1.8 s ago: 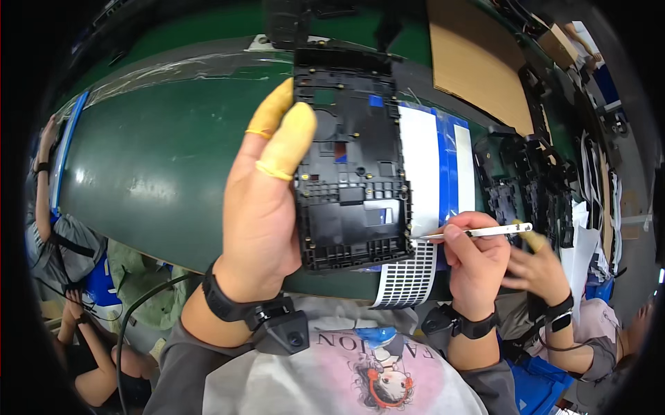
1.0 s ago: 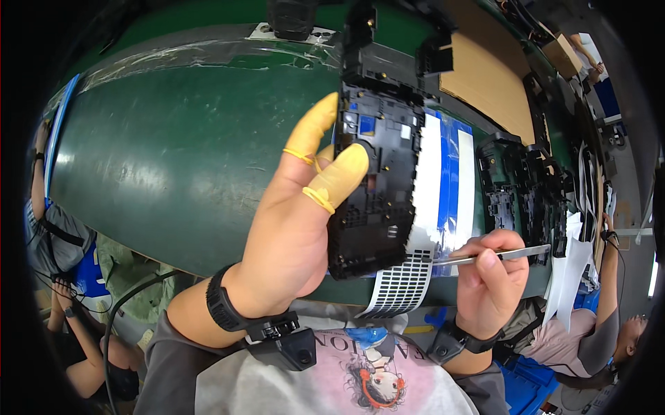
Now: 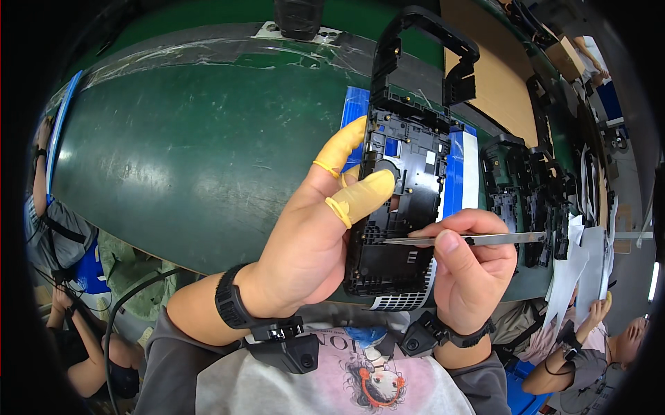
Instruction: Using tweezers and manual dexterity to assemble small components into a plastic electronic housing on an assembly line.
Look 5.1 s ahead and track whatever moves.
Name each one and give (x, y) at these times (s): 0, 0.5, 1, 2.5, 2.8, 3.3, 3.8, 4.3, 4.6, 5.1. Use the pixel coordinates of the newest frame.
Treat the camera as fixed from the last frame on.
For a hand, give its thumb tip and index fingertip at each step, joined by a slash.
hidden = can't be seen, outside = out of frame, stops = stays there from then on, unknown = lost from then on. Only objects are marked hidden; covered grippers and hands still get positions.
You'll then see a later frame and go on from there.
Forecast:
metal tweezers: (464, 240) (466, 237) (487, 243) (484, 238) (477, 228) (473, 225) (473, 223) (511, 238) (538, 273) (553, 305)
black plastic housing: (405, 166) (406, 165) (374, 131) (420, 168) (414, 164) (412, 168) (409, 171) (407, 175) (416, 143) (441, 12)
black plastic housing: (505, 192) (505, 192) (505, 192) (505, 192) (505, 192) (505, 192) (505, 192) (505, 192) (505, 192) (528, 236)
left hand: (383, 166)/(382, 120) (388, 178)/(381, 119) (375, 211)/(317, 74) (381, 180)/(385, 127) (383, 181)/(385, 126) unknown
right hand: (447, 239)/(451, 220) (446, 238)/(450, 219) (469, 239)/(474, 225) (462, 235)/(469, 213) (459, 225)/(468, 205) (453, 220)/(462, 201) (452, 220)/(461, 201) (510, 232)/(513, 217) (541, 271)/(544, 255) (556, 304)/(560, 292)

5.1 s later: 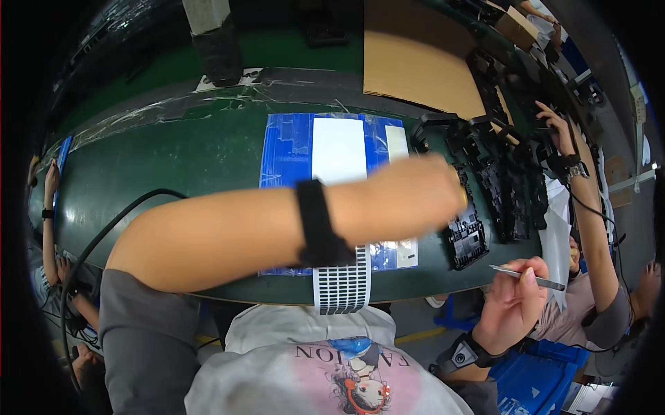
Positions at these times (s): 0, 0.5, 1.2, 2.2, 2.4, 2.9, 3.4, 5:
metal tweezers: (527, 277) (538, 276) (413, 217) (392, 255) (381, 254) (379, 250) (435, 235) hidden
black plastic housing: (460, 207) (469, 155) (201, 177) (294, 198) (286, 196) (280, 193) (277, 190) (226, 180)
left hand: (433, 207)/(436, 203) (427, 151)/(424, 140) (207, 214)/(201, 148) (276, 274)/(298, 190) (283, 277)/(297, 189) (286, 273)/(292, 188) (291, 269)/(273, 182) (189, 227)/(197, 156)
right hand: (530, 275)/(532, 260) (544, 276)/(545, 258) (389, 221)/(390, 209) (367, 259)/(365, 246) (363, 256)/(361, 244) (359, 255)/(357, 241) (420, 237)/(418, 221) (445, 326)/(447, 326)

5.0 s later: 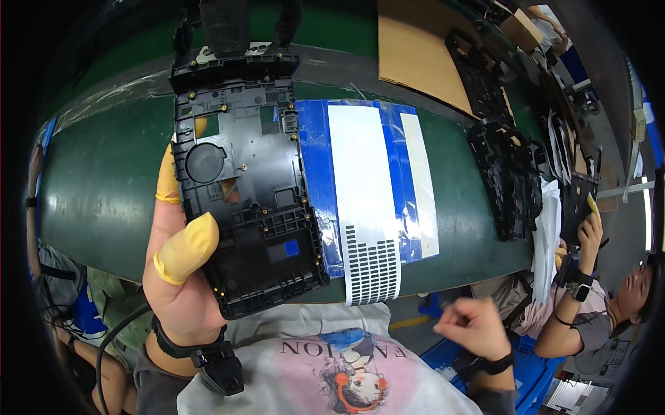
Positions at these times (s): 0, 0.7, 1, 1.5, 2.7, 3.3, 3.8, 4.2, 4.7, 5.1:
metal tweezers: hidden hidden (429, 222) (422, 219) (432, 249) (435, 253) (500, 250) (527, 272) (555, 285) (561, 250)
black plastic housing: (247, 166) (259, 169) (255, 179) (252, 161) (351, 204) (354, 205) (350, 112) hidden hidden hidden
black plastic housing: hidden (461, 184) (461, 184) (461, 184) (461, 184) (461, 184) (461, 184) (461, 184) (492, 186) (426, 141)
left hand: (199, 228)/(202, 134) (229, 226)/(221, 138) (219, 229)/(213, 152) (184, 199)/(204, 141) (315, 242)/(326, 192) (325, 249)/(333, 192) (340, 117)/(338, 83) (425, 100)/(430, 82) (468, 202)/(468, 195) (405, 148)/(392, 135)
right hand: (449, 320)/(451, 319) (533, 279)/(463, 299) (402, 223)/(395, 214) (390, 219)/(387, 210) (401, 254)/(402, 227) (401, 254)/(404, 232) (502, 249)/(497, 226) (535, 270)/(529, 259) (563, 284)/(555, 269) (566, 248)/(556, 234)

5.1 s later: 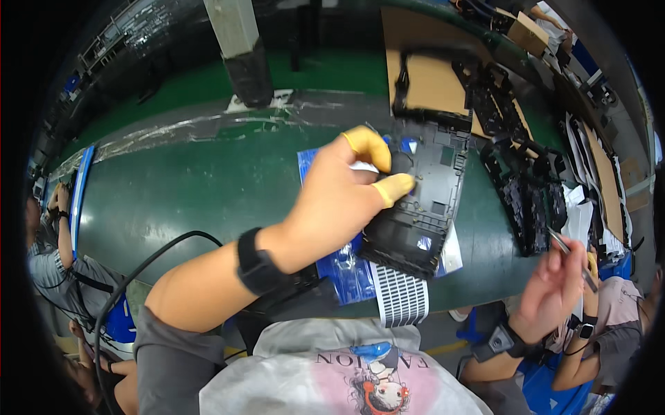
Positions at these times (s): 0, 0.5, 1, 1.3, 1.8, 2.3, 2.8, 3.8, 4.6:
metal tweezers: (572, 258) (437, 235) (435, 235) (448, 265) (416, 266) (423, 267) (422, 263) (445, 250) (445, 249)
black plastic housing: (421, 171) (316, 201) (308, 195) (333, 210) (345, 213) (347, 213) (347, 212) (282, 196) (298, 205)
left hand: (403, 180)/(392, 170) (291, 225)/(290, 182) (298, 225)/(294, 178) (326, 230)/(323, 186) (339, 239)/(337, 191) (347, 257)/(339, 193) (349, 256)/(338, 190) (255, 241)/(242, 170) (273, 215)/(280, 172)
right hand: (577, 255)/(566, 242) (414, 240)/(418, 232) (414, 239)/(416, 230) (434, 264)/(442, 251) (402, 268)/(404, 255) (404, 269)/(407, 256) (403, 265)/(406, 254) (423, 254)/(435, 242) (423, 253)/(429, 243)

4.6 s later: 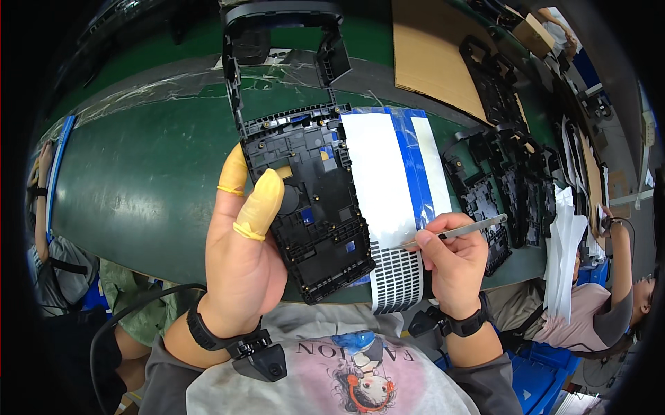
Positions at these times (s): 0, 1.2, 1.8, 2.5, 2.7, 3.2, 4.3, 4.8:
metal tweezers: (449, 233) (448, 245) (455, 242) (541, 280) (546, 281) (575, 285) (467, 230) (459, 259)
black plastic housing: (301, 171) hidden (368, 210) (313, 45) (306, 25) stops
black plastic housing: (479, 199) (479, 199) (479, 199) (479, 199) (513, 217) (542, 198) (361, 175) (417, 198)
right hand: (425, 236)/(432, 225) (423, 241)/(435, 226) (424, 240)/(435, 226) (541, 272)/(542, 264) (549, 277)/(548, 269) (583, 284)/(576, 268) (446, 230)/(446, 223) (439, 268)/(444, 246)

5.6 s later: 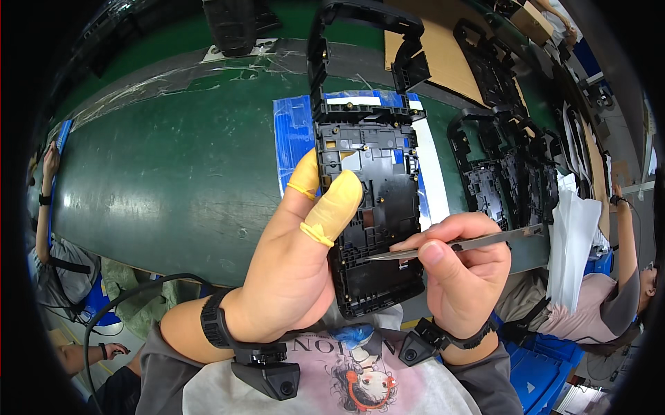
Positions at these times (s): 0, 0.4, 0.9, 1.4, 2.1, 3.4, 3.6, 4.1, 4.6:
metal tweezers: (450, 246) (474, 235) (454, 218) (459, 240) (455, 225) (529, 269) (522, 268) (513, 258) (510, 255)
black plastic housing: (370, 176) (342, 165) (309, 157) (358, 182) (369, 181) (459, 140) (453, 138) (435, 137) hidden
left hand: (343, 174)/(366, 142) (359, 263)/(307, 133) (258, 155)/(285, 119) (327, 178)/(350, 142) (344, 192)/(361, 147) (475, 208)/(437, 83) (472, 220)/(421, 75) (449, 203)/(402, 84) unknown
right hand: (429, 247)/(432, 232) (456, 236)/(462, 218) (433, 218)/(435, 207) (449, 238)/(456, 217) (430, 221)/(436, 206) (501, 280)/(522, 259) (492, 272)/(507, 260) (489, 266)/(508, 245) (490, 259)/(506, 240)

